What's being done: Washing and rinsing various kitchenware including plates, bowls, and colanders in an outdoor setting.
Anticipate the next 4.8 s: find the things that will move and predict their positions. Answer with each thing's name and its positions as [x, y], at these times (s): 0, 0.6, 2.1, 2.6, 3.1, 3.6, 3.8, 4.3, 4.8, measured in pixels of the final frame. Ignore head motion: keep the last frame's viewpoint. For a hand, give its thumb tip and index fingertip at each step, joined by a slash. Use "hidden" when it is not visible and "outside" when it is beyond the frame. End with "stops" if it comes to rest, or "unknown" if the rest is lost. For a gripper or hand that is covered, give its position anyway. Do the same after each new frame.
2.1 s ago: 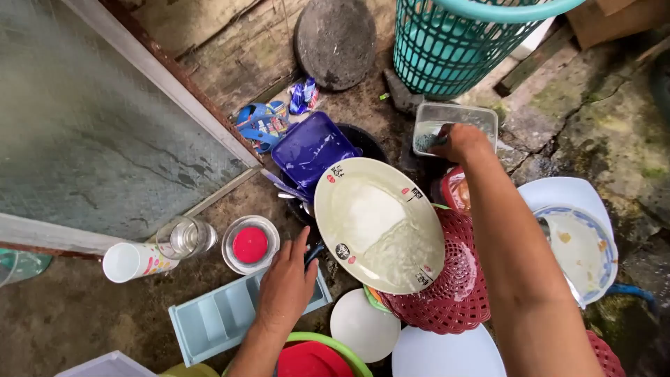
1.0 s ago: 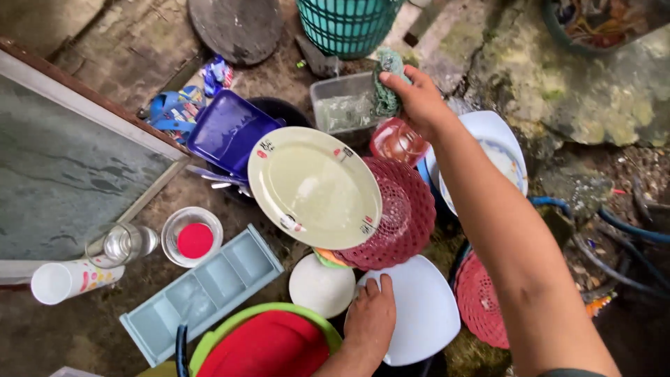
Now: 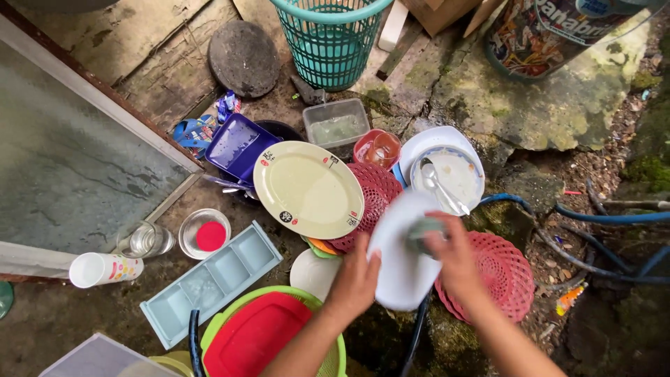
green scouring pad: [422, 234] [371, 194] [334, 183] [285, 230] [322, 182] [358, 167] [340, 191] [264, 226] [294, 205]
pale blue square plate: [405, 251] [364, 206] [309, 209] [303, 194] [294, 218] [284, 209] [278, 205] [316, 226] [315, 238]
left hand: [378, 253]/[374, 244] [329, 222]/[333, 207] [269, 222]/[279, 217] [259, 216]/[267, 209] [249, 219]/[270, 221] [250, 210]/[249, 207] [268, 192]/[253, 189] [292, 227]/[307, 229] [308, 249]/[313, 259]
right hand: [430, 235]/[427, 217] [365, 199]/[368, 175] [330, 196]/[335, 174] [283, 247]/[278, 220] [318, 193]/[323, 163] [339, 170]/[345, 158] [316, 208]/[327, 173] [271, 230]/[264, 199] [296, 214]/[292, 183]

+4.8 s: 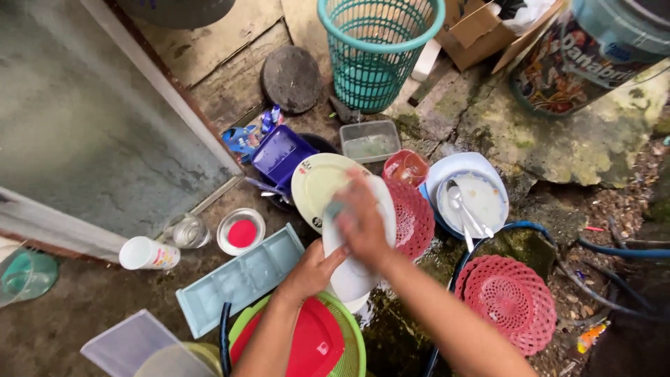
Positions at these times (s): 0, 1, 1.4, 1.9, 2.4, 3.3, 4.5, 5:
green scouring pad: [337, 209] [356, 144] [365, 141] [347, 180] [335, 214] hidden [353, 215] [392, 190]
pale blue square plate: [359, 238] [295, 233] [297, 218] [344, 204] [324, 197] [360, 223] [371, 230] [334, 233]
left hand: [344, 251]/[348, 262] [269, 244]/[267, 233] [273, 233]/[271, 221] [316, 218]/[323, 210] [285, 212]/[307, 199] [323, 235]/[346, 237] [354, 235]/[356, 236] [293, 234]/[299, 223]
right hand: [339, 217]/[335, 190] [360, 148]/[366, 138] [362, 143]/[366, 133] [338, 192]/[336, 181] [337, 246]/[324, 219] [348, 208]/[336, 188] [342, 215]/[338, 190] [377, 194]/[385, 171]

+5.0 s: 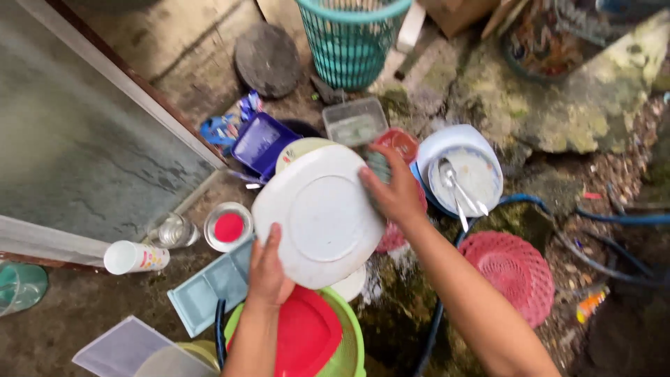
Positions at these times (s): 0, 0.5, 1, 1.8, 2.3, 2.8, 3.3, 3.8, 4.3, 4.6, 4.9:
green scouring pad: [378, 167] [335, 251] [342, 246] [354, 104] [358, 99] [465, 190] [464, 189] [472, 188] [445, 199] [469, 198] [441, 199]
pale blue square plate: [319, 217] [325, 227] [367, 219] [413, 285] [402, 283] stops
metal spoon: hidden hidden hidden hidden hidden hidden hidden [451, 178] [433, 205] [422, 209] [410, 214]
left hand: [276, 221]/[283, 208] [279, 210]/[280, 193] [324, 212]/[331, 203] [399, 260]/[408, 245] [398, 234]/[409, 213] [494, 234]/[496, 233] unknown
right hand: [363, 173]/[370, 146] [331, 269]/[318, 247] [342, 263]/[331, 228] [350, 110]/[353, 97] [353, 108]/[368, 96] [458, 195]/[472, 187] [461, 201]/[471, 187] [463, 195]/[466, 184] [456, 205]/[451, 193] [475, 201]/[465, 194] [414, 227]/[408, 225]

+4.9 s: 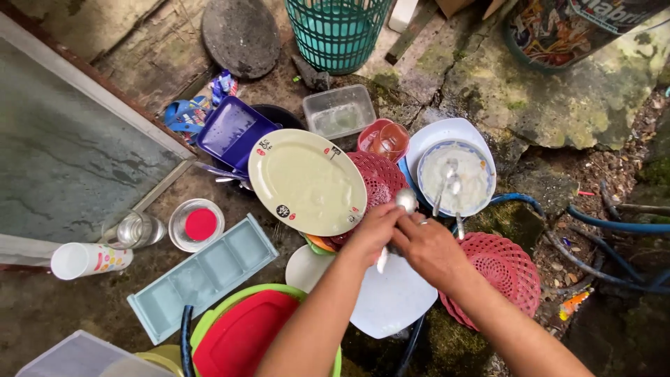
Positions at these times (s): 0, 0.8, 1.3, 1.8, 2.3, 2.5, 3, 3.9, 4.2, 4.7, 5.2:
green scouring pad: [430, 204] [329, 210] [351, 223] [325, 217] [319, 231] [320, 232] [333, 223] [357, 208] [325, 205] [302, 204] [316, 196]
metal spoon: [396, 222] [319, 222] [317, 231] [319, 226] [321, 235] [322, 235] [318, 232] [309, 224] [308, 221] [306, 216] [312, 203]
left hand: [404, 203]/[411, 207] [329, 243]/[336, 244] [318, 234]/[320, 227] [320, 234]/[322, 240] [321, 231]/[322, 252] [318, 230]/[320, 254] [322, 238]/[325, 250] [301, 225]/[314, 256] [320, 235]/[331, 228] [309, 237]/[320, 233] [311, 243]/[325, 231]
right hand: [399, 237]/[393, 236] [329, 217]/[341, 214] [355, 190]/[350, 193] [320, 218]/[335, 220] [314, 211]/[330, 218] [314, 212]/[330, 218] [310, 225]/[326, 230] [351, 173]/[353, 184] [314, 209]/[328, 214] [301, 180]/[313, 191] [299, 188]/[315, 197]

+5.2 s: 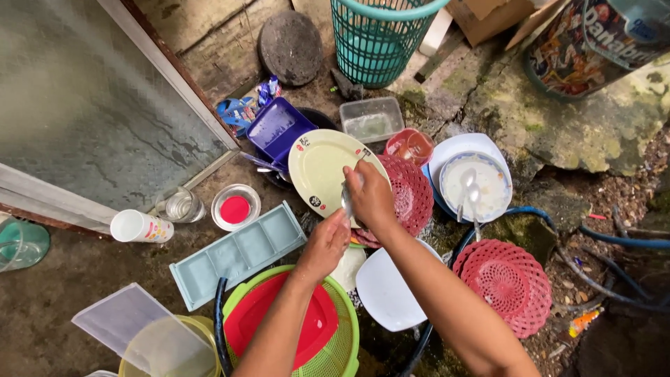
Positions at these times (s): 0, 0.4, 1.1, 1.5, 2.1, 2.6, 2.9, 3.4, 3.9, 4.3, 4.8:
green scouring pad: [354, 184] [340, 197] [344, 201] [346, 203] [361, 223] [339, 198] [350, 197] [365, 196] [362, 188] [340, 217] [337, 201]
metal spoon: [350, 191] [348, 189] [344, 187] [345, 212] [336, 209] [340, 210] [343, 211] [347, 212] [356, 229] [332, 188] [320, 175]
left hand: [345, 226]/[358, 217] [344, 222]/[357, 215] [340, 223]/[353, 213] [338, 238]/[348, 231] [331, 216]/[340, 216] [342, 220]/[353, 205] [346, 226]/[355, 211] [348, 229]/[356, 220] [352, 235]/[356, 223] [328, 190]/[331, 187] [316, 178]/[316, 163]
right hand: [341, 175]/[353, 185] [338, 187]/[348, 195] [339, 190]/[347, 196] [346, 182]/[349, 189] [345, 191]/[347, 197] [339, 185]/[346, 192] [335, 191]/[345, 200] [366, 164]/[362, 175] [358, 178]/[357, 179] [330, 217]/[336, 211] [332, 199]/[332, 195]

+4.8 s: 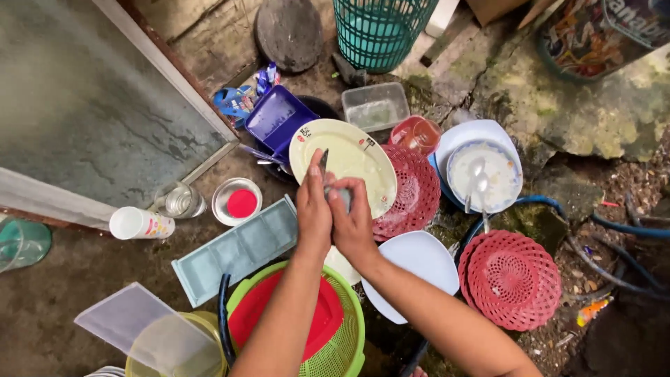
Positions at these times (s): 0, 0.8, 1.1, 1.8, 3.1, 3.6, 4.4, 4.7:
green scouring pad: [341, 198] [377, 199] [359, 215] hidden [352, 213] [352, 213] [299, 238] [328, 225]
metal spoon: [322, 170] [341, 215] [347, 219] [360, 229] hidden [343, 233] [249, 249] [251, 245]
left hand: [319, 173]/[319, 157] [347, 225]/[350, 210] [371, 236]/[376, 224] [368, 246]/[364, 243] [356, 235]/[362, 230] [342, 240]/[352, 228] [254, 273]/[253, 251] [273, 241]/[264, 223]
right hand: [336, 196]/[335, 191] [370, 180]/[366, 178] [369, 187]/[364, 193] [354, 208]/[357, 207] [340, 196]/[347, 196] [344, 173]/[346, 197] [284, 214]/[290, 229] [320, 196]/[321, 206]

